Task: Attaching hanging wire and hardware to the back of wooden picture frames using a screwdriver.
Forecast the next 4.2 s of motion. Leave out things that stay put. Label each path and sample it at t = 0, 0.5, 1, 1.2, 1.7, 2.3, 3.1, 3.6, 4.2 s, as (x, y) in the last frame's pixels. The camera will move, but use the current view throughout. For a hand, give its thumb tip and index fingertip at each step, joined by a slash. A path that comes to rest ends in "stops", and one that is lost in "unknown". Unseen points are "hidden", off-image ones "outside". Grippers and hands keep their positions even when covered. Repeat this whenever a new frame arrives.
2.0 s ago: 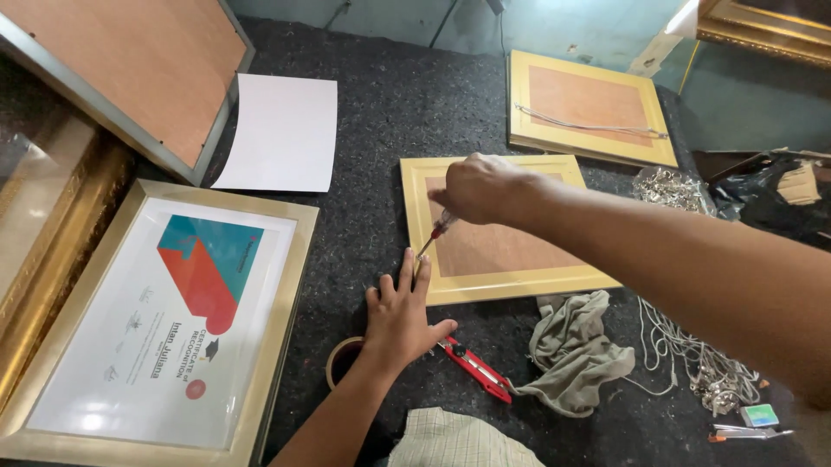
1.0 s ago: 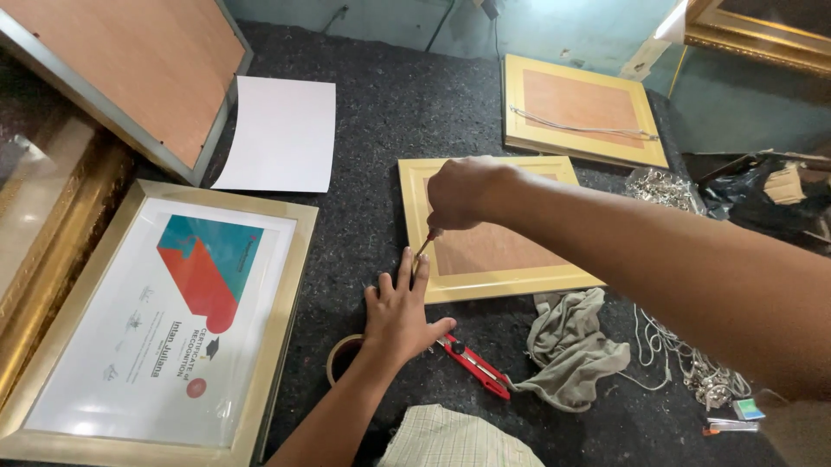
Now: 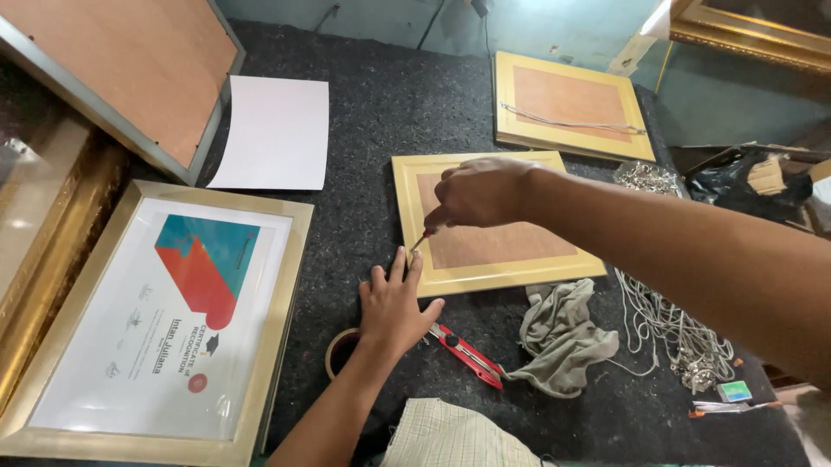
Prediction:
right hand: (451, 222)/(440, 226) (443, 212)/(430, 209) (418, 214)/(442, 216) (437, 228)/(462, 224) (423, 205)/(432, 214) (424, 220)/(428, 225) (423, 221)/(440, 221) (444, 203)/(441, 205) (448, 214)/(462, 212)

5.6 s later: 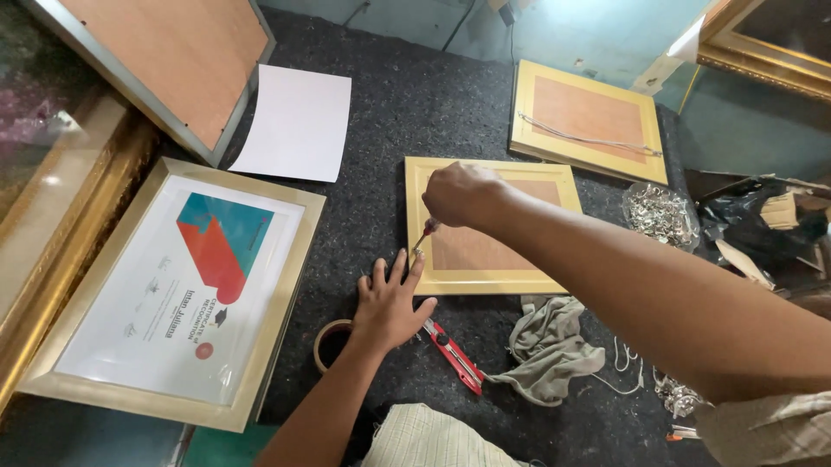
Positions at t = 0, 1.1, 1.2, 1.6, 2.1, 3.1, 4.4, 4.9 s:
screwdriver with red and clear handle: (430, 227) (426, 232) (427, 236) (420, 241) (433, 230) (428, 230) (435, 233) (430, 225)
right hand: (427, 206)/(442, 211) (442, 215)/(447, 224) (439, 229)/(435, 235) (426, 226)/(433, 226) (432, 215)/(449, 221) (433, 219)/(431, 213) (430, 223)/(453, 226) (424, 206)/(430, 213)

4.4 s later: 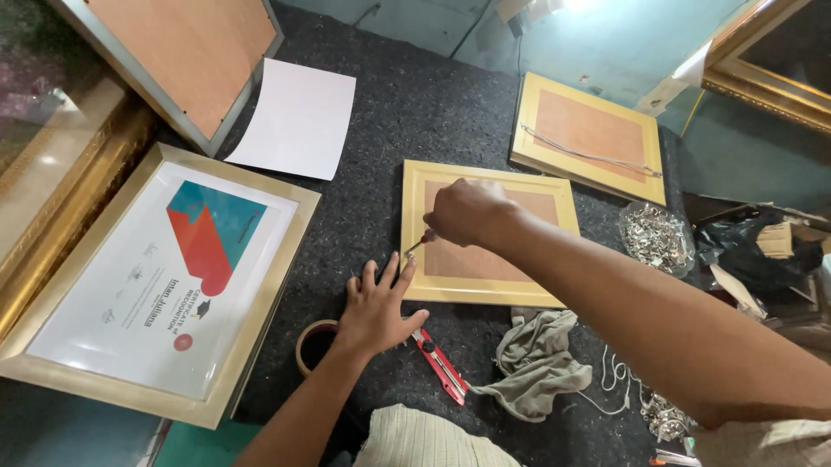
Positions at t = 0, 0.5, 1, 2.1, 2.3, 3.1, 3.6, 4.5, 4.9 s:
screwdriver with red and clear handle: (427, 237) (423, 229) (420, 236) (415, 238) (411, 238) (420, 229) (417, 231) (429, 231) (419, 235)
right hand: (423, 227)/(446, 231) (418, 209)/(424, 216) (443, 227)/(431, 230) (412, 225)/(410, 230) (408, 227)/(414, 224) (409, 213)/(426, 217) (415, 214)/(433, 220) (434, 203)/(452, 208) (435, 235)/(432, 227)

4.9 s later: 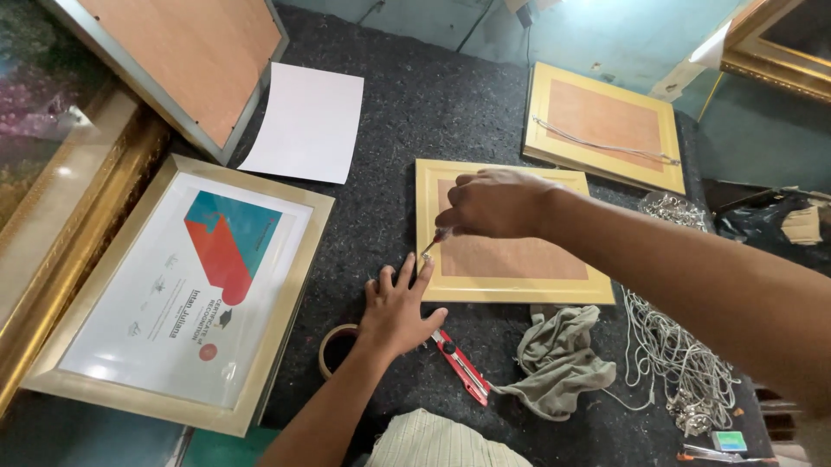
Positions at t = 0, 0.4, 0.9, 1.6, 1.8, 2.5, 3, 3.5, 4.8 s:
screwdriver with red and clear handle: (439, 235) (444, 235) (442, 237) (441, 240) (434, 234) (445, 229) (445, 242) (456, 238) (447, 231)
right hand: (455, 235)/(451, 226) (452, 216)/(471, 221) (447, 232)/(440, 237) (442, 233)/(440, 238) (430, 231)/(442, 220) (441, 207)/(449, 210) (442, 239)/(458, 238) (473, 248)/(458, 217) (447, 205)/(464, 217)

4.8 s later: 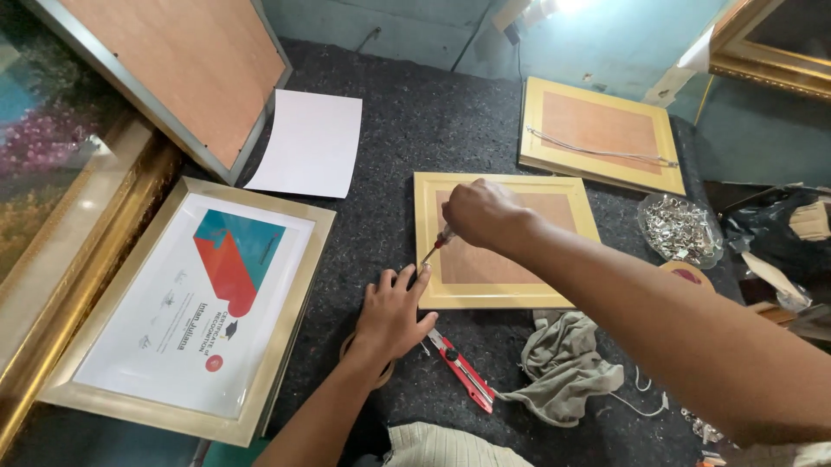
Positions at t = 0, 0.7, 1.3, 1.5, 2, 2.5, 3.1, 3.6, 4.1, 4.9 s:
right hand: (441, 212)/(459, 224) (450, 223)/(463, 224) (444, 237)/(437, 237) (441, 217)/(449, 225) (459, 245)/(442, 243) (463, 239)/(456, 219) (452, 215)/(472, 230) (443, 223)/(445, 226) (472, 225)/(449, 241) (473, 232)/(449, 241)

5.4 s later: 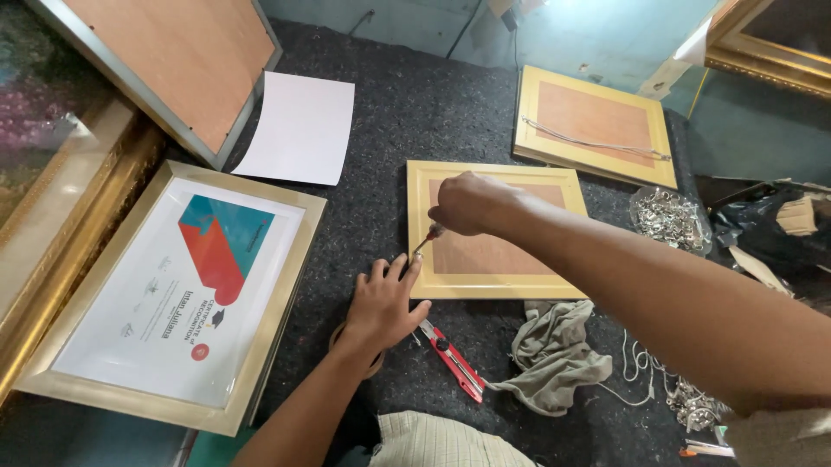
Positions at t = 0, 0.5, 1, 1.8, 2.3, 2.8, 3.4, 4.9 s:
right hand: (427, 215)/(443, 215) (439, 239)/(435, 233) (457, 218)/(441, 225) (454, 224)/(442, 229) (434, 215)/(444, 225) (424, 226)/(424, 231) (451, 237)/(439, 239) (449, 245)/(439, 241)

